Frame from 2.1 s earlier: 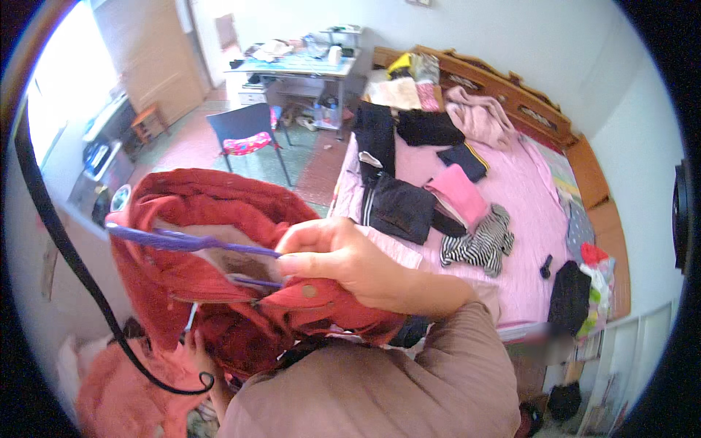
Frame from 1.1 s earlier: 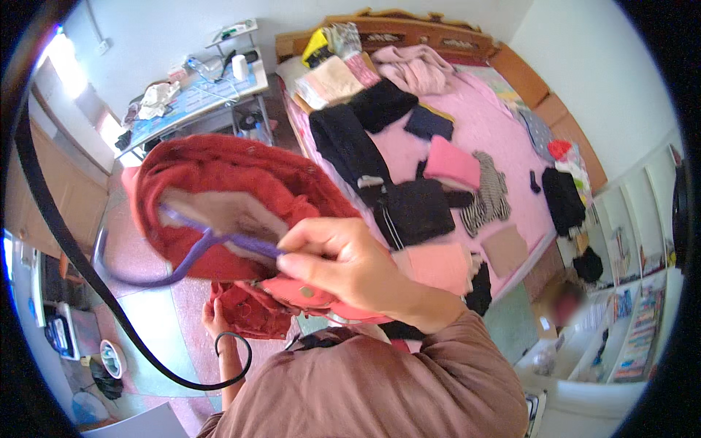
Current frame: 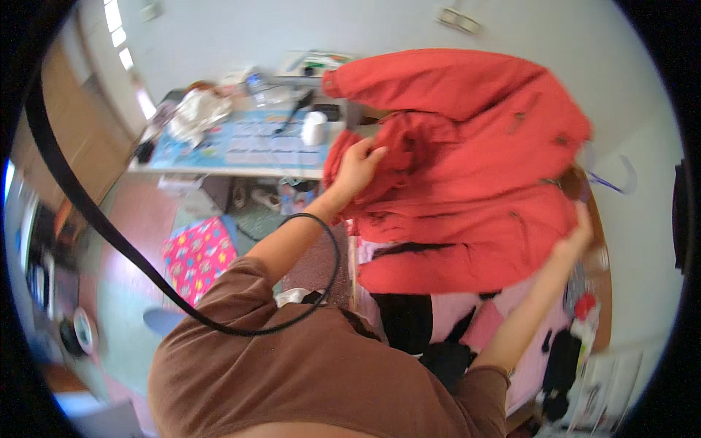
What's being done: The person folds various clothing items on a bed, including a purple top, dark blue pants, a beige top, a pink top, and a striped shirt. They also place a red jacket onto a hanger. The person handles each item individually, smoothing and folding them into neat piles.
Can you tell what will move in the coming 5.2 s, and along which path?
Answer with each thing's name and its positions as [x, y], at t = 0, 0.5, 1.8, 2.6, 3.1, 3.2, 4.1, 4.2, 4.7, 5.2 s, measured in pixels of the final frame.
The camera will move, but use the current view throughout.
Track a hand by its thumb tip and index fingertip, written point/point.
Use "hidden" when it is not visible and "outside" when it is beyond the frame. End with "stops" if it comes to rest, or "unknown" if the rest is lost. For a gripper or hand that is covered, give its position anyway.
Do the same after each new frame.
red jacket on a purple hanger: [466, 170] [437, 227] stops
black and white striped shirt: [510, 369] [510, 369] [579, 391] outside outside outside hidden hidden hidden hidden
left hand: [383, 150]/[379, 149] [385, 264]/[388, 256] [459, 364]/[463, 360] outside outside unknown
right hand: [580, 204]/[573, 198] [454, 379]/[457, 379] [604, 397]/[609, 393] outside outside outside unknown

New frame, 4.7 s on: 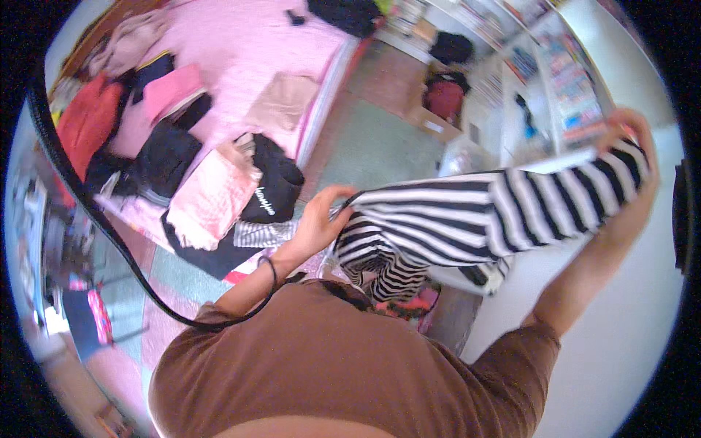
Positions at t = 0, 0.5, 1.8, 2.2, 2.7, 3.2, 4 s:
black and white striped shirt: [449, 224] [501, 138] outside outside outside outside [272, 64]
left hand: [350, 212]/[350, 193] [403, 143]/[431, 149] [326, 13]/outside outside outside outside [235, 122]/[242, 122]
right hand: [615, 132]/[610, 116] [599, 86]/[602, 70] outside outside outside outside [306, 37]/[301, 36]

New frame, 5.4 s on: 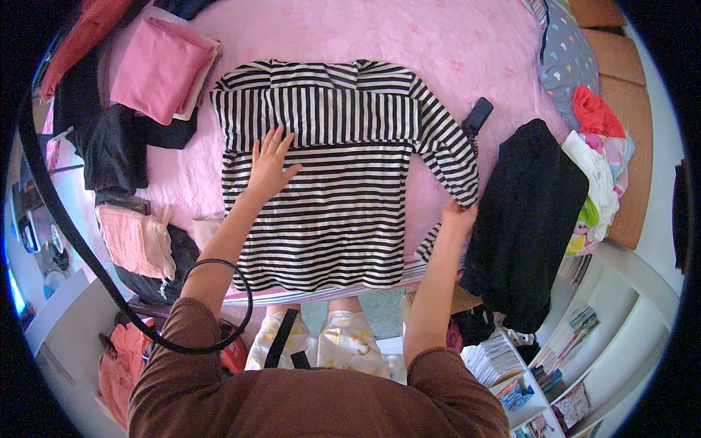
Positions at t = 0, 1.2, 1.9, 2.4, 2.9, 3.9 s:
black and white striped shirt: [320, 175] [309, 171] [314, 177] [316, 180] [305, 126] [278, 120]
left hand: [297, 164]/[291, 134] [223, 113]/[212, 111] [245, 148]/[223, 125] [243, 276]/[238, 280] [184, 121]/[190, 111] [231, 145]/[245, 145]
right hand: [480, 198]/[470, 191] [387, 162]/[402, 145] [411, 127]/[432, 111] [397, 264]/[402, 251] [454, 112]/[442, 104] [294, 141]/[308, 101]

